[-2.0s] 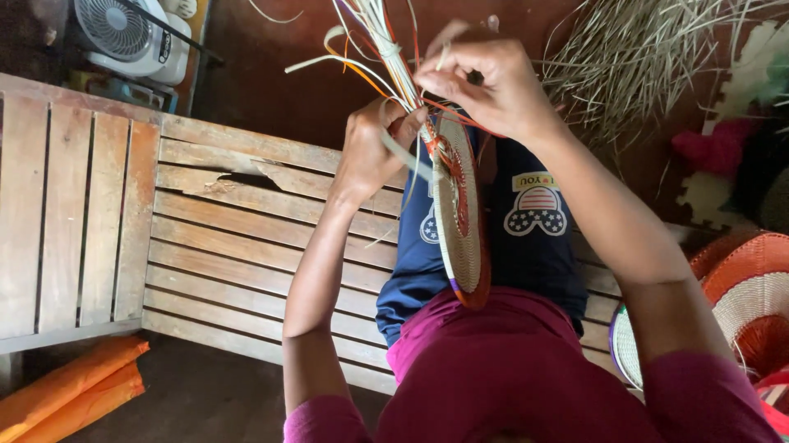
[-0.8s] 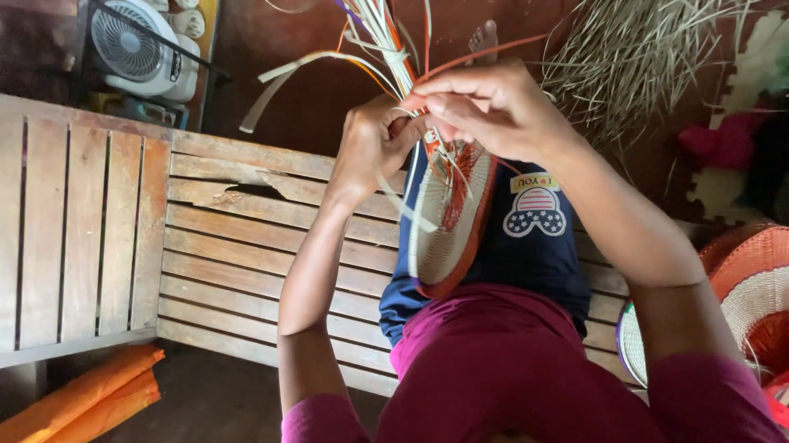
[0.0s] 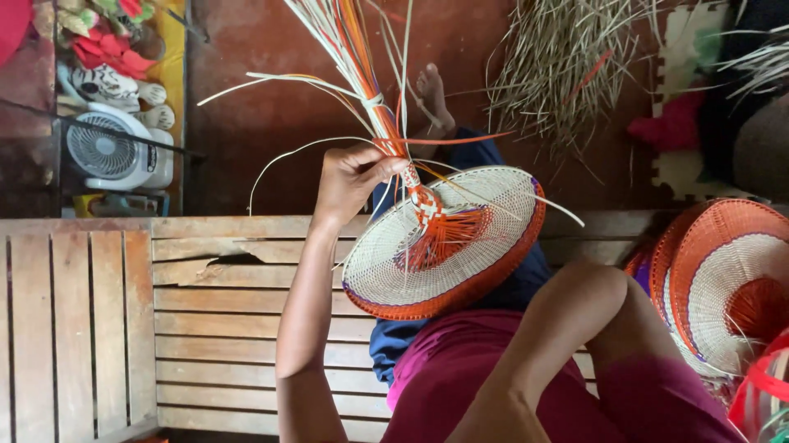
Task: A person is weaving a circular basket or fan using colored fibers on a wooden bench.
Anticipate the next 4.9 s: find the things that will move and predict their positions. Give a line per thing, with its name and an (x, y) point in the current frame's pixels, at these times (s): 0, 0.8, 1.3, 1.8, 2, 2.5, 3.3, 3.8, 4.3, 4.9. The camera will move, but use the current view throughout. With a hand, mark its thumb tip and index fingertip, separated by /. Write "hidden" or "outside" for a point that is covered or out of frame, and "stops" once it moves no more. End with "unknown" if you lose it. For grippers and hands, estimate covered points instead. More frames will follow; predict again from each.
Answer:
orange and cream woven fan: (439, 230) (449, 233) (436, 238) (447, 234) (446, 233) (450, 230) (449, 232) (454, 231) (480, 222) (468, 246)
left hand: (407, 166)/(399, 174) (426, 157)/(414, 171) (419, 150)/(396, 173) (427, 152)/(408, 172) (436, 161)/(412, 170) (435, 164)/(423, 162) (426, 151)/(409, 172) (443, 160)/(419, 172) (463, 163)/(464, 160) (414, 143)/(401, 157)
right hand: (423, 356)/(367, 347) (436, 122)/(411, 105) (421, 200)/(431, 189) (432, 173)/(440, 157) (422, 172)/(423, 167) (443, 178)/(446, 184) (434, 201)/(433, 206) (461, 151)/(463, 162) (659, 167)/(540, 136) (400, 241)/(394, 214)

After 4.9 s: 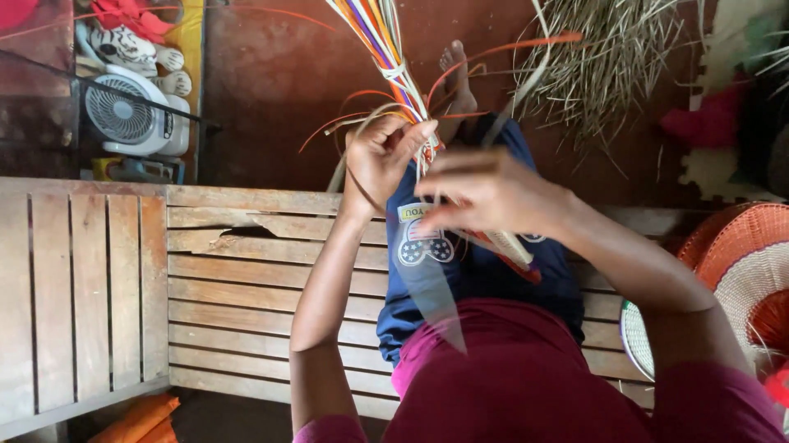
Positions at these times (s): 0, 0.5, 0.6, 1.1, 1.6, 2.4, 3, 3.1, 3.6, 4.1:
orange and cream woven fan: (487, 236) (426, 206) (418, 208) (402, 208) (388, 202) (451, 223) (459, 220) stops
left hand: (439, 125)/(423, 138) (397, 154)/(373, 168) (392, 152)/(383, 164) (365, 164)/(353, 181) (354, 161)/(358, 170) (409, 152)/(402, 150) (430, 151)/(428, 147) (427, 151)/(427, 151) (421, 146)/(421, 156) (434, 147)/(424, 153)
right hand: (418, 227)/(413, 198) (402, 128)/(397, 124) (377, 144)/(363, 106) (377, 191)/(371, 168) (351, 154)/(313, 150) (429, 163)/(412, 160) (410, 114)/(420, 69) (411, 97)/(411, 88) (433, 154)/(435, 151) (429, 148)/(444, 134)

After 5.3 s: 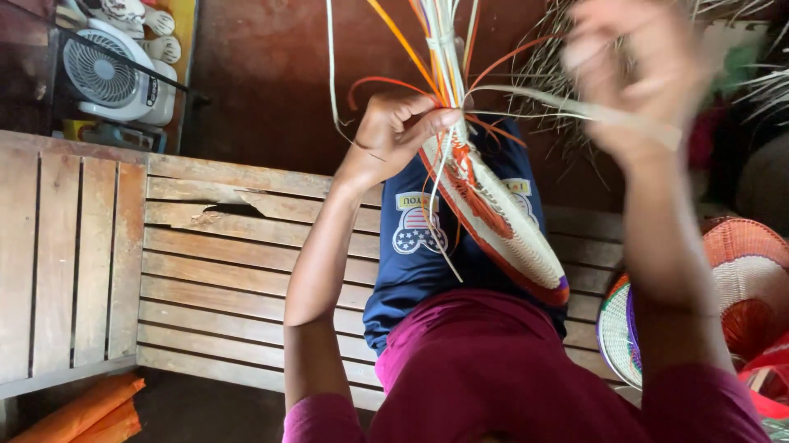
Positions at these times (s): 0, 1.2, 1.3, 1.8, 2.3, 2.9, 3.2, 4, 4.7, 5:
orange and cream woven fan: (478, 194) (413, 204) (413, 212) (408, 209) (419, 216) (442, 205) (443, 205) (447, 204) stops
left hand: (457, 117)/(453, 129) (377, 142)/(373, 153) (361, 132)/(340, 163) (376, 142)/(346, 161) (387, 157)/(387, 144) (424, 128)/(424, 133) (426, 131)/(409, 147) (427, 128)/(403, 154) (449, 131)/(417, 147) (421, 130)/(403, 151)
right hand: (573, 44)/(577, 12) (405, 128)/(396, 138) (413, 169)/(406, 190) (379, 127)/(375, 145) (402, 190)/(408, 164) (427, 119)/(416, 115) (441, 178)/(444, 156) (460, 159)/(457, 167) (501, 110)/(461, 90) (480, 134)/(474, 152)

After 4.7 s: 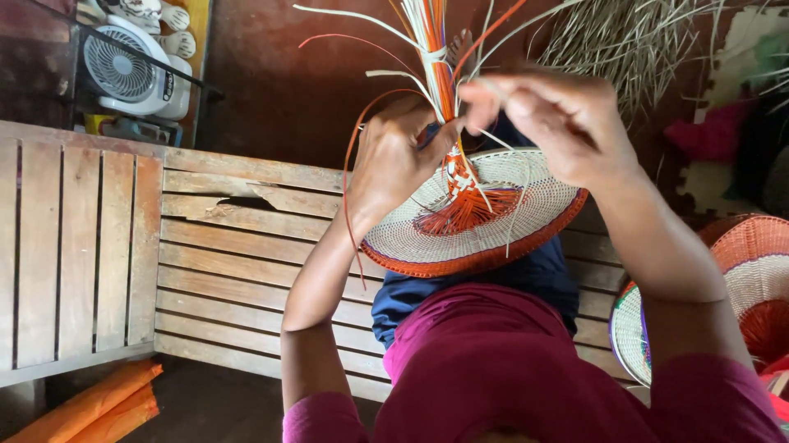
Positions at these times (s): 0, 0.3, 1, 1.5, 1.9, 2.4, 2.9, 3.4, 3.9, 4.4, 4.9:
orange and cream woven fan: (466, 203) (461, 201) (475, 204) (475, 210) (446, 204) (436, 212) (431, 195) (421, 195) (458, 212) (467, 203) (470, 205)
left hand: (459, 125)/(427, 141) (431, 125)/(413, 145) (479, 127)/(448, 134) (445, 128)/(459, 114) (411, 131)/(404, 124) (383, 122)/(386, 130) (402, 130)/(368, 150) (384, 131)/(395, 118) (433, 132)/(431, 122) (441, 120)/(449, 108) (442, 127)/(452, 118)
right hand: (512, 104)/(471, 84) (492, 128)/(485, 147) (498, 94)/(483, 109) (462, 149)/(475, 114) (404, 144)/(423, 137) (370, 170)/(373, 170) (404, 101)/(425, 113) (385, 122)/(398, 101) (419, 142)/(445, 149) (445, 81)/(441, 84) (465, 107)/(456, 72)

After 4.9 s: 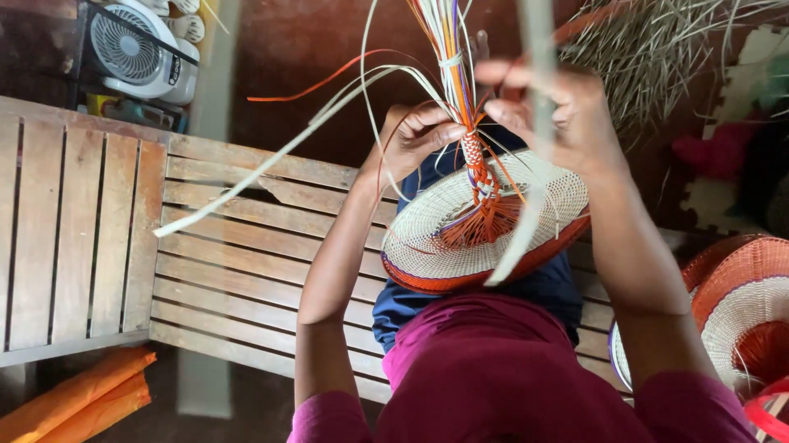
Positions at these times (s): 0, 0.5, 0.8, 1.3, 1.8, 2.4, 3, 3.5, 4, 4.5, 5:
orange and cream woven fan: (488, 213) (485, 211) (493, 209) (484, 210) (499, 211) (500, 207) (527, 210) (477, 214) (440, 199) (430, 199) (428, 198)
left hand: (464, 133)/(474, 124) (476, 124)/(464, 128) (473, 137)/(483, 121) (475, 104)/(431, 143) (501, 133)/(469, 144) (491, 113)/(454, 140) (527, 114)/(508, 128) (440, 137)/(415, 134) (400, 119)/(405, 125) (396, 130)/(395, 127) (394, 126)/(395, 131)
right hand: (490, 113)/(484, 77) (460, 185)/(465, 160) (499, 124)/(484, 133) (491, 179)/(490, 190) (507, 66)/(531, 98) (534, 132)/(528, 147) outside/(769, 55) (428, 146)/(439, 144) (412, 121)/(419, 107) (403, 150)/(404, 120) (385, 105)/(375, 69)

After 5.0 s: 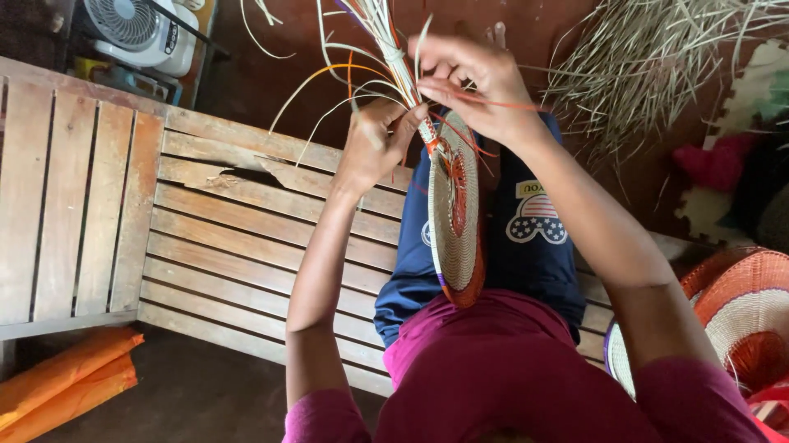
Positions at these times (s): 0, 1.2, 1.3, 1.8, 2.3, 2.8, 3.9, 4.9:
orange and cream woven fan: (454, 192) (475, 198) (479, 202) (502, 198) (519, 202) (515, 209) (515, 213) (549, 215)
left hand: (424, 114)/(422, 119) (446, 130)/(454, 112) (459, 132)/(458, 117) (490, 106)/(495, 102) (509, 111)/(503, 128) (516, 103)/(505, 122) (532, 110)/(482, 127) (547, 146)/(556, 131)
right hand: (419, 91)/(415, 51) (457, 155)/(458, 151) (463, 159)/(465, 148) (516, 114)/(516, 86) (534, 95)/(532, 105) (495, 171)/(492, 179) (533, 243)/(528, 225) (585, 137)/(596, 127)

